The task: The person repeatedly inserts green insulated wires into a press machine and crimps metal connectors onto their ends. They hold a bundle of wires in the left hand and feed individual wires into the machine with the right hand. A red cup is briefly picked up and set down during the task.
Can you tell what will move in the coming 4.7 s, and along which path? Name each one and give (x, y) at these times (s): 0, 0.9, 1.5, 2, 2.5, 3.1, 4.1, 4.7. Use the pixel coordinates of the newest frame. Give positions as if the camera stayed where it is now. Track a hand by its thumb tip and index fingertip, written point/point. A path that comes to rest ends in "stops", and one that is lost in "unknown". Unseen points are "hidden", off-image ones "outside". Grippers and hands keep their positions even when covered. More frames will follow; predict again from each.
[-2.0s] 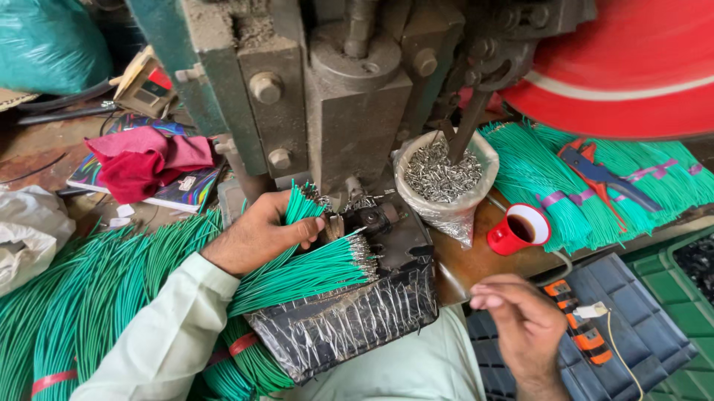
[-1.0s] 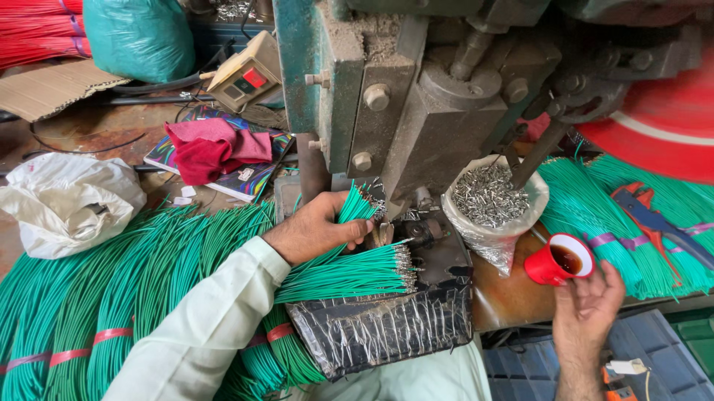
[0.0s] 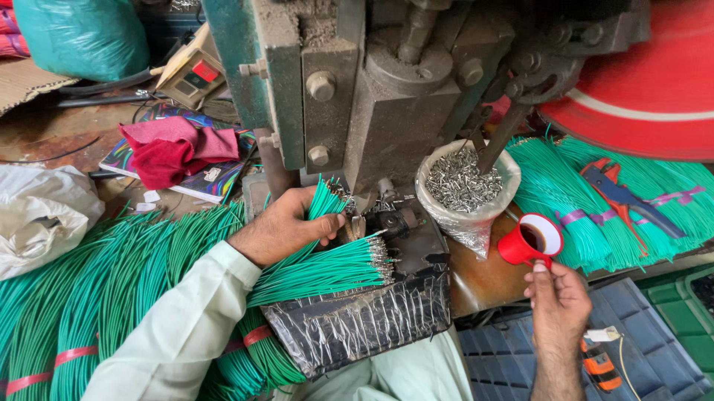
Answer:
red cup with white interior: (530, 241) (471, 308) (409, 395) outside outside (418, 397) outside (473, 383)
right hand: (539, 271)/(540, 267) (521, 332)/(498, 337) outside outside outside outside outside (556, 392)/(522, 373)

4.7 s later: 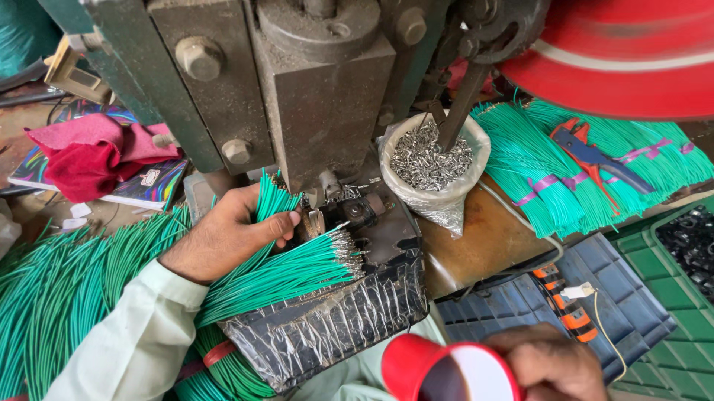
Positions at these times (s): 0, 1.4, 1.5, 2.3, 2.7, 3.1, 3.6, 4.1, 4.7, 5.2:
red cup with white interior: (448, 373) (488, 224) stops
bundle of green wires: (274, 205) (273, 206) (273, 207) (281, 222) (282, 215) (274, 212) stops
left hand: (295, 221)/(292, 226) (300, 220)/(293, 230) (300, 221)/(293, 230) (306, 244)/(302, 246) (300, 229)/(298, 229) (296, 225)/(298, 229) (295, 228)/(296, 229) (292, 229)/(295, 228) (295, 233)/(299, 233) (297, 233)/(296, 236)
right hand: (532, 373)/(498, 357) (491, 267)/(492, 260) (451, 213)/(450, 200) (430, 180)/(424, 170) (401, 228)/(394, 223) (401, 241)/(385, 227) (342, 215)/(335, 206) (332, 220)/(332, 218) (365, 253)/(366, 240) (338, 221)/(334, 216)

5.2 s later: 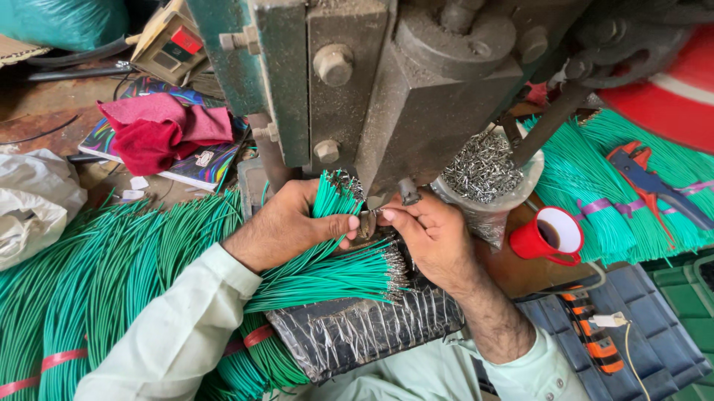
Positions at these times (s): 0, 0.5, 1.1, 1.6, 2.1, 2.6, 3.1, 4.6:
right hand: (393, 216)/(388, 211) (384, 214)/(381, 212) (418, 240)/(415, 231) (401, 215)/(395, 209) (392, 213)/(387, 209) (386, 211)/(383, 210) (420, 252)/(422, 241) (434, 230)/(429, 226)

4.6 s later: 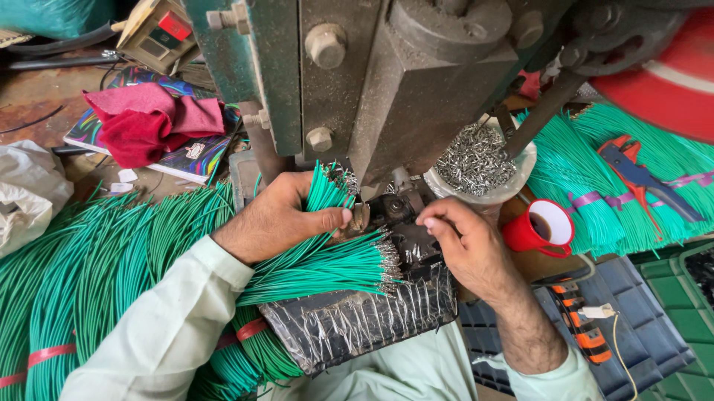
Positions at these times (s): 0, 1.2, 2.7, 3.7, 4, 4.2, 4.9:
right hand: (428, 221)/(423, 217) (419, 247)/(419, 236) (418, 253)/(420, 248) (388, 218)/(381, 209) (422, 250)/(421, 244) (418, 228)/(416, 222) (414, 204)/(405, 201)

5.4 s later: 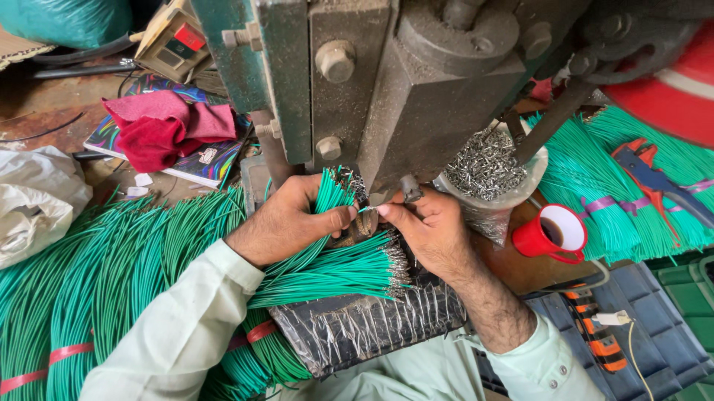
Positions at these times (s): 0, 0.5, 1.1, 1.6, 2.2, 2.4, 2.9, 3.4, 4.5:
right hand: (385, 210)/(383, 207) (413, 240)/(410, 232) (396, 207)/(390, 203) (386, 209)/(386, 207) (431, 236)/(427, 226) (420, 206)/(414, 202) (389, 201)/(386, 201) (383, 208)/(381, 206) (403, 211)/(395, 204)

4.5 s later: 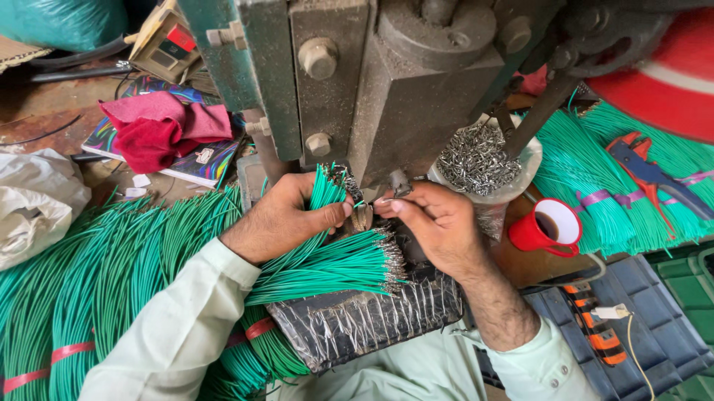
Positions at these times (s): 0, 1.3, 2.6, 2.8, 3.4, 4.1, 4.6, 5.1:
left hand: (348, 212)/(348, 214) (346, 221)/(343, 220) (346, 221)/(344, 223) (345, 218)/(339, 227) (346, 214)/(347, 218) (346, 216)/(346, 219) stops
right hand: (397, 208)/(389, 202) (481, 164)/(476, 158) (428, 226)/(419, 213) (405, 212)/(399, 205) (379, 209)/(379, 209) (417, 239)/(412, 233) (383, 205)/(380, 202) (379, 209)/(380, 208)

